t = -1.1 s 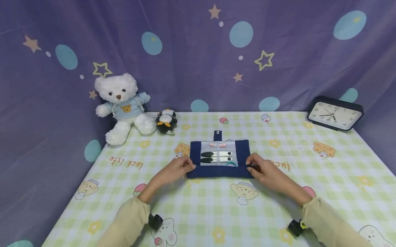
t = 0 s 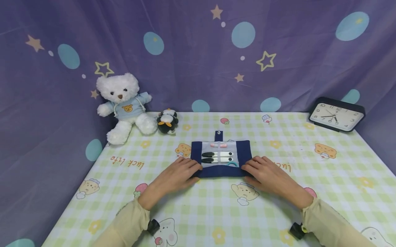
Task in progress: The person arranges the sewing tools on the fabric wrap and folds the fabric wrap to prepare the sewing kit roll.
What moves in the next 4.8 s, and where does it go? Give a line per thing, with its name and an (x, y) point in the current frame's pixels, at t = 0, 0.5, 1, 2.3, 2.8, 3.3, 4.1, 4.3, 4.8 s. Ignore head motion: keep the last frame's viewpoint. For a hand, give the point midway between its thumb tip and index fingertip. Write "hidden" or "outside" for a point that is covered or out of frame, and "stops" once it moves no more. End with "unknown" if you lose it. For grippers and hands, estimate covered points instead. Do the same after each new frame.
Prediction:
left hand: (196, 175) (194, 171) (193, 165) (193, 156) (194, 151) (193, 155) (191, 151) stops
right hand: (239, 173) (239, 172) (240, 169) (241, 158) (240, 155) (240, 156) (242, 157) (241, 156) (239, 151)

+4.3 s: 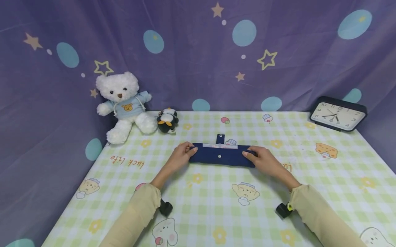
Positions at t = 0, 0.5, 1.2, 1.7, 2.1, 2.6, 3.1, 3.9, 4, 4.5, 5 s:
right hand: (242, 156) (240, 150) (240, 151) (241, 154) (241, 152) (238, 145) (220, 135) (214, 138) (214, 138) (213, 142) (214, 150)

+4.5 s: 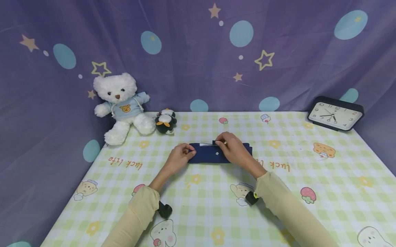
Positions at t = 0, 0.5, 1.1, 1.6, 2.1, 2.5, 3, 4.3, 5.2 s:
left hand: (191, 152) (191, 152) (203, 154) (209, 156) (209, 156) (209, 156) (209, 157) (197, 148) (188, 145)
right hand: (211, 142) (212, 151) (212, 151) (213, 150) (213, 154) (213, 157) (213, 161) (230, 149) (243, 154)

